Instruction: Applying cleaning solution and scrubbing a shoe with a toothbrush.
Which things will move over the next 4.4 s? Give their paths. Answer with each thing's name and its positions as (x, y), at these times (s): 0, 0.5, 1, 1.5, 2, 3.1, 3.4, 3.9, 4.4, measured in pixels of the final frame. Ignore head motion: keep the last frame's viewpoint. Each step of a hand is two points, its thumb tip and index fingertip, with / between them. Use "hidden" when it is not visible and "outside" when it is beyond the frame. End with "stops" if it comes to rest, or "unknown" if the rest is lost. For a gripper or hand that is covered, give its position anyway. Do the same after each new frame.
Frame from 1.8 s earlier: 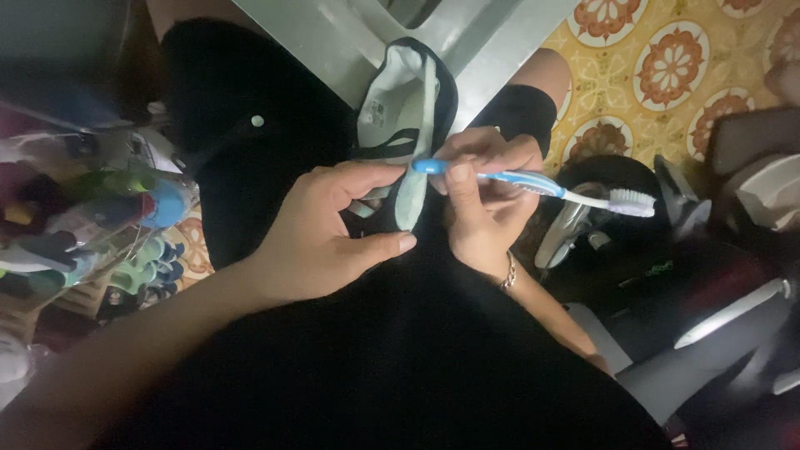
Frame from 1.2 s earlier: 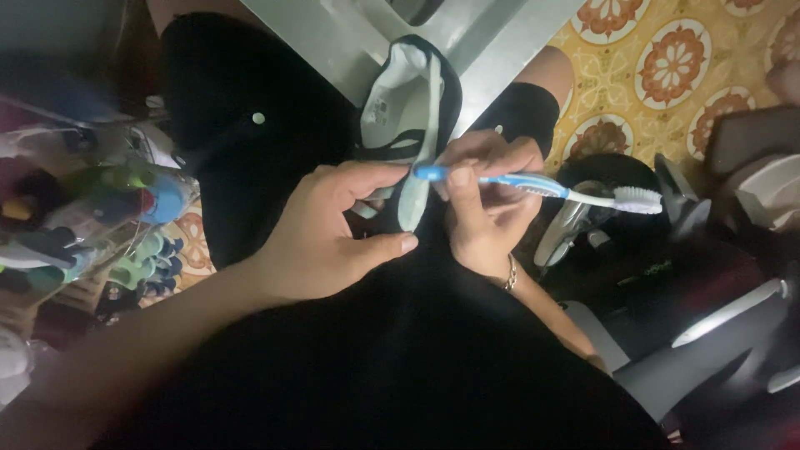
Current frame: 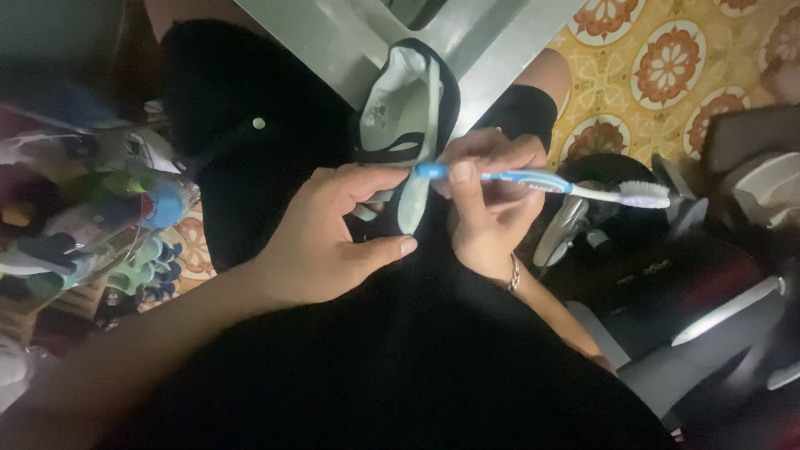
right hand: (452, 171)/(486, 170) (453, 172)/(487, 169) (457, 167)/(488, 173) (459, 163)/(488, 171) (458, 165)/(487, 171) (443, 178)/(474, 182) (454, 171)/(488, 170) (465, 165)/(495, 168) (461, 168)/(495, 168)

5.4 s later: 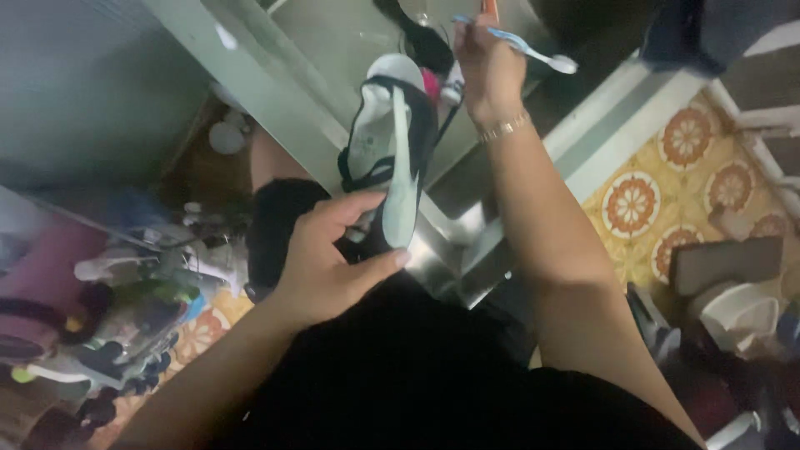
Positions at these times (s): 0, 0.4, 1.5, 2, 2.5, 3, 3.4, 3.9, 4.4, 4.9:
black and white shoe: (388, 165) (360, 155) (408, 227) (429, 243) stops
blue and white toothbrush: (515, 42) outside (532, 235) (519, 262) stops
left hand: (404, 257)/(394, 199) (380, 240)/(364, 180) (429, 283)/(422, 261) (443, 311)/(434, 280) (436, 310)/(433, 277) (431, 308)/(422, 270) (434, 314)/(434, 283) stops
right hand: (480, 28)/(479, 22) outside (501, 225)/(496, 218) (482, 260)/(488, 253) (474, 268)/(487, 260) (476, 271)/(490, 260) (458, 282)/(476, 271) (455, 292)/(471, 283) (457, 293)/(474, 279) (451, 287)/(469, 279)

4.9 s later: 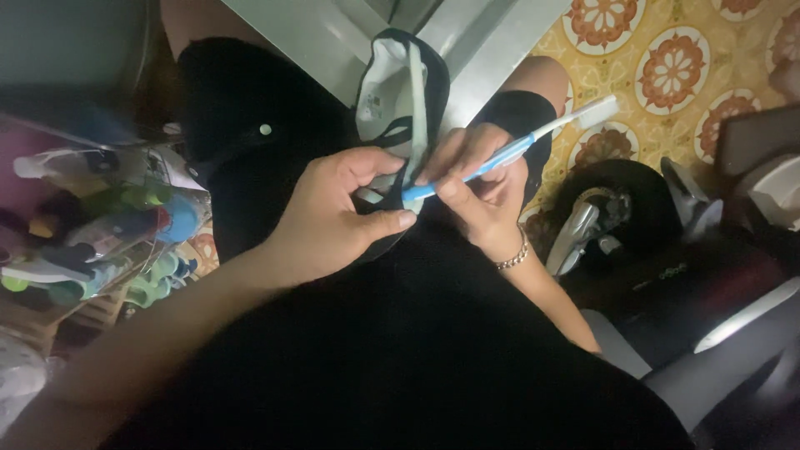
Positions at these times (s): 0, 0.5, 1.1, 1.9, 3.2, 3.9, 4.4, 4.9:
black and white shoe: (400, 135) (401, 136) (401, 140) (405, 140) (404, 144) (405, 144) (332, 67) (301, 67)
blue and white toothbrush: (512, 150) (514, 155) (518, 150) (524, 138) (521, 144) (525, 148) outside outside
left hand: (410, 221)/(409, 185) (411, 221)/(408, 182) (411, 225)/(414, 191) (414, 208)/(415, 165) (409, 211)/(415, 172) (407, 209)/(415, 170) (354, 140)/(346, 95) (331, 135)/(319, 85)
right hand: (433, 185)/(454, 175) (438, 178)/(462, 169) (450, 164)/(473, 155) (461, 151)/(482, 138) (451, 163)/(473, 152) (455, 162)/(479, 155) outside outside

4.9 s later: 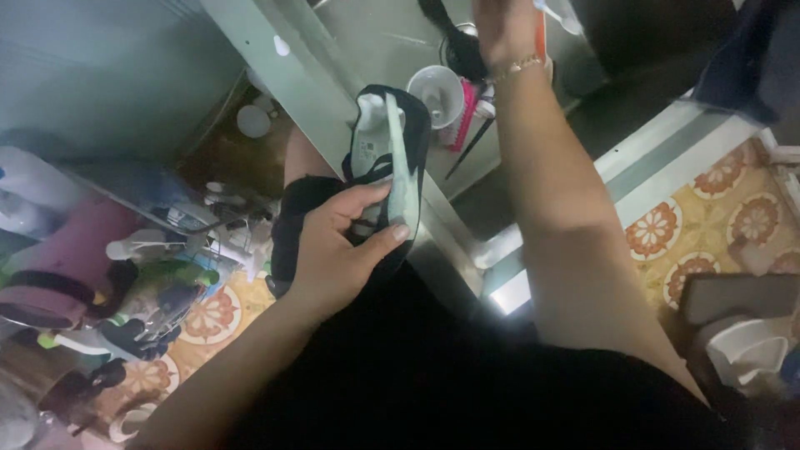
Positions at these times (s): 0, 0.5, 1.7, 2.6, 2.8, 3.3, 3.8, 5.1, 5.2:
black and white shoe: (388, 175) (420, 197) (443, 242) (443, 242) (444, 242) (446, 244) stops
blue and white toothbrush: (545, 6) (587, 85) (535, 268) (537, 271) (540, 268) (541, 270) stops
left hand: (403, 233)/(397, 190) (431, 265)/(426, 206) (459, 307)/(459, 257) (456, 309)/(461, 264) (459, 312)/(466, 266) (460, 313)/(465, 265) (461, 314)/(468, 267) stops
right hand: outside (550, 81)/(555, 84) (496, 268)/(503, 260) (487, 272)/(503, 265) (493, 269)/(505, 264) (494, 271)/(509, 264) (494, 273)/(508, 270) stops

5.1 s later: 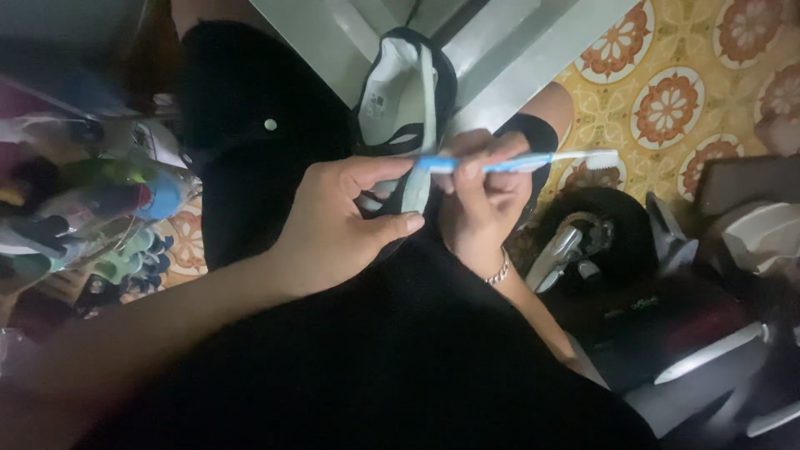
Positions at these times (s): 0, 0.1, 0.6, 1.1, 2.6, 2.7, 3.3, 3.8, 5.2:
right hand: (464, 164)/(483, 160) (461, 171)/(480, 165) (444, 182)/(469, 172) (445, 184)/(469, 179) (461, 166)/(483, 162) (461, 163)/(482, 163) (457, 170)/(481, 167) stops

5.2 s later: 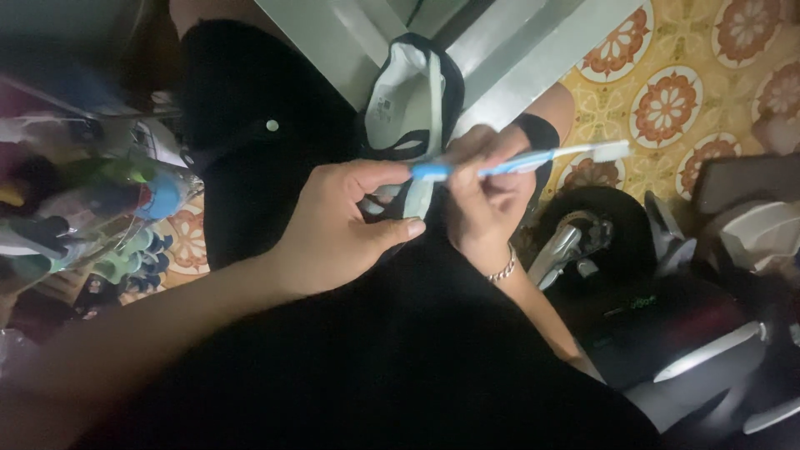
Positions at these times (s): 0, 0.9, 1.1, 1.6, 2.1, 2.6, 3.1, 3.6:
black and white shoe: (409, 141) (412, 146) (410, 148) (409, 145) (414, 146) (413, 144) (413, 149) (427, 108)
blue and white toothbrush: (521, 162) (525, 164) (524, 163) (525, 164) (526, 169) (525, 174) (528, 169) (599, 161)
left hand: (418, 227)/(422, 178) (418, 231)/(419, 180) (416, 233)/(422, 188) (417, 232)/(425, 187) (419, 232)/(428, 182) (419, 232)/(427, 182) (418, 231)/(427, 181) (426, 218)/(434, 154)
right hand: (456, 172)/(479, 168) (459, 173)/(486, 166) (456, 173)/(484, 166) (455, 175)/(482, 169) (455, 178)/(481, 176) (456, 181)/(488, 175) (460, 173)/(487, 167) (567, 148)/(568, 152)

